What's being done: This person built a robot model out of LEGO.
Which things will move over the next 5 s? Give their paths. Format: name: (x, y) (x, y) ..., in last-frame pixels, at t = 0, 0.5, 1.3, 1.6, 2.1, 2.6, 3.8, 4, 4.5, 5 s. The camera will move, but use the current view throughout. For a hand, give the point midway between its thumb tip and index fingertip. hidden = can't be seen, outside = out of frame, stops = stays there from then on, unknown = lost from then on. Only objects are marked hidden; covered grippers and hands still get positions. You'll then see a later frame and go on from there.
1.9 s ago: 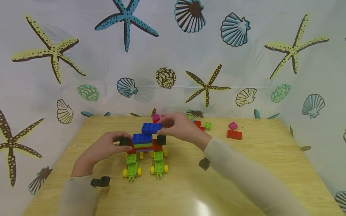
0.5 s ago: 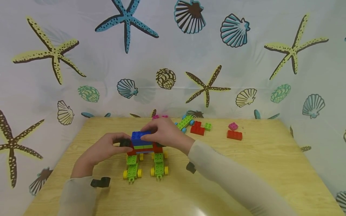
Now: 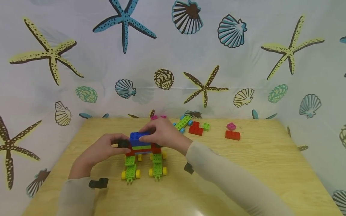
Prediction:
multicolored LEGO robot model with yellow wheels: (142, 154) (163, 155) (195, 149) stops
blue rectangular brick: (140, 138) (162, 138) (196, 132) stops
red rectangular brick: (232, 136) (232, 136) (232, 136) (232, 136) (232, 136) (232, 136) (233, 135) (233, 134) (234, 130) (223, 125)
left hand: (128, 142) (146, 141) (175, 135) (175, 135) (175, 136) (175, 136) (181, 130) stops
right hand: (134, 133) (157, 134) (189, 129) (190, 130) (190, 129) (214, 124) (218, 130) (219, 131) (219, 128) (209, 123)

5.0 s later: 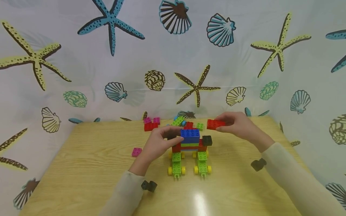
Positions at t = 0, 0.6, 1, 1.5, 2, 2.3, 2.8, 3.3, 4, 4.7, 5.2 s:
multicolored LEGO robot model with yellow wheels: (190, 151) (189, 151) (189, 151) (189, 152) (189, 152) (190, 151) (189, 151) (195, 153) (211, 158) stops
blue rectangular brick: (190, 134) (190, 135) (189, 136) (189, 136) (189, 136) (189, 135) (189, 136) (195, 137) (211, 142) stops
red rectangular brick: (216, 125) (203, 127) (200, 129) (200, 130) (199, 130) (200, 130) (198, 130) (205, 132) (222, 137) stops
left hand: (173, 131) (173, 131) (173, 131) (173, 132) (173, 131) (173, 131) (173, 132) (157, 124) (142, 122) (143, 127) (145, 126)
right hand: (202, 123) (191, 125) (187, 126) (187, 128) (188, 128) (188, 129) (179, 131) (184, 134) (199, 138) stops

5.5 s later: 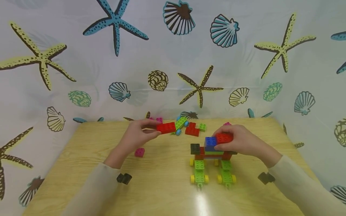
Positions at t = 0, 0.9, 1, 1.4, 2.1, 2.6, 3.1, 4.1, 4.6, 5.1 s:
multicolored LEGO robot model with yellow wheels: (212, 158) (200, 160) (199, 160) (200, 160) (200, 160) (200, 160) (201, 160) (178, 157) (165, 154) (166, 153)
blue rectangular brick: (213, 142) (200, 146) (200, 146) (200, 148) (199, 148) (198, 148) (202, 147) (178, 144) (164, 141) (164, 141)
red rectangular brick: (224, 138) (210, 139) (210, 139) (210, 138) (210, 139) (210, 139) (212, 140) (188, 137) (173, 133) (173, 132)
red rectangular brick: (166, 128) (190, 139) (190, 139) (191, 139) (192, 140) (191, 140) (192, 140) (167, 137) (153, 134) (153, 133)
left hand: (153, 127) (173, 135) (174, 135) (175, 135) (176, 136) (180, 137) (186, 137) (163, 134) (151, 131) (151, 131)
right hand: (201, 139) (188, 140) (188, 140) (188, 136) (188, 138) (188, 138) (201, 136) (192, 122) (187, 126) (184, 129)

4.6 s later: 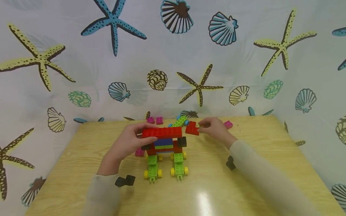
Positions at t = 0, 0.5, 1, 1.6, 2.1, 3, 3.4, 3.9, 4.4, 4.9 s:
multicolored LEGO robot model with yellow wheels: (165, 154) (165, 153) (166, 154) (167, 154) (168, 154) (181, 157) stops
blue rectangular brick: (163, 140) (164, 140) (164, 140) (166, 141) (167, 142) (180, 144) stops
red rectangular brick: (172, 133) (173, 132) (174, 132) (175, 133) (177, 133) (191, 137) stops
red rectangular brick: (152, 133) (153, 133) (153, 133) (155, 134) (156, 134) (169, 137) stops
red rectangular brick: (192, 131) (192, 132) (193, 133) (195, 129) (192, 122) (178, 129) (178, 131) stops
left hand: (150, 131) (151, 130) (151, 131) (153, 131) (155, 131) (165, 134) (165, 134) (163, 133) stops
right hand: (187, 125) (184, 129) (184, 131) (188, 127) (186, 120) (175, 125) (175, 128) (175, 128) (172, 129) (172, 130)

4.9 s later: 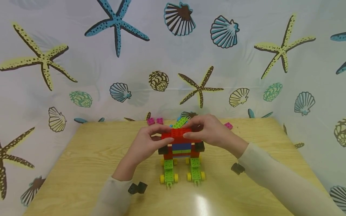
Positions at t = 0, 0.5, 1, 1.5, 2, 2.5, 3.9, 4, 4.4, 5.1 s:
multicolored LEGO robot model with yellow wheels: (182, 157) (181, 157) (182, 157) (190, 157) (192, 157) stops
blue rectangular brick: (182, 145) (181, 145) (182, 145) (191, 145) (192, 147) hidden (193, 147) (193, 147) (193, 147) hidden
red rectangular brick: (171, 137) (171, 138) (170, 138) (179, 138) (180, 138) (180, 138) (182, 137) stops
red rectangular brick: (181, 133) (181, 133) (181, 133) (190, 132) stops
pink square brick: (141, 153) (141, 153) (141, 153) (141, 153) (141, 153) (141, 153) (142, 146) (144, 145) (155, 136) (174, 133)
left hand: (164, 132) (164, 133) (160, 134) (164, 135) (158, 132) (137, 140) (138, 143) (139, 141) (148, 135) (164, 131)
right hand: (173, 130) (173, 131) (165, 133) (172, 134) (166, 137) (166, 137) (167, 136) stops

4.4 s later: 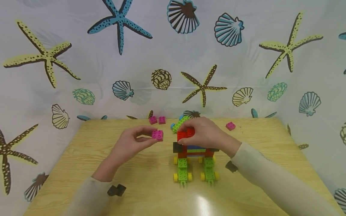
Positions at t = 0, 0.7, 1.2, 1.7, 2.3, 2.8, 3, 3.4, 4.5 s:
pink square brick: (157, 135) (176, 132) (177, 132) (177, 133) stops
left hand: (150, 133) (166, 130) (167, 131) (167, 132) (148, 118) (145, 116) (146, 117) (146, 119) (144, 116)

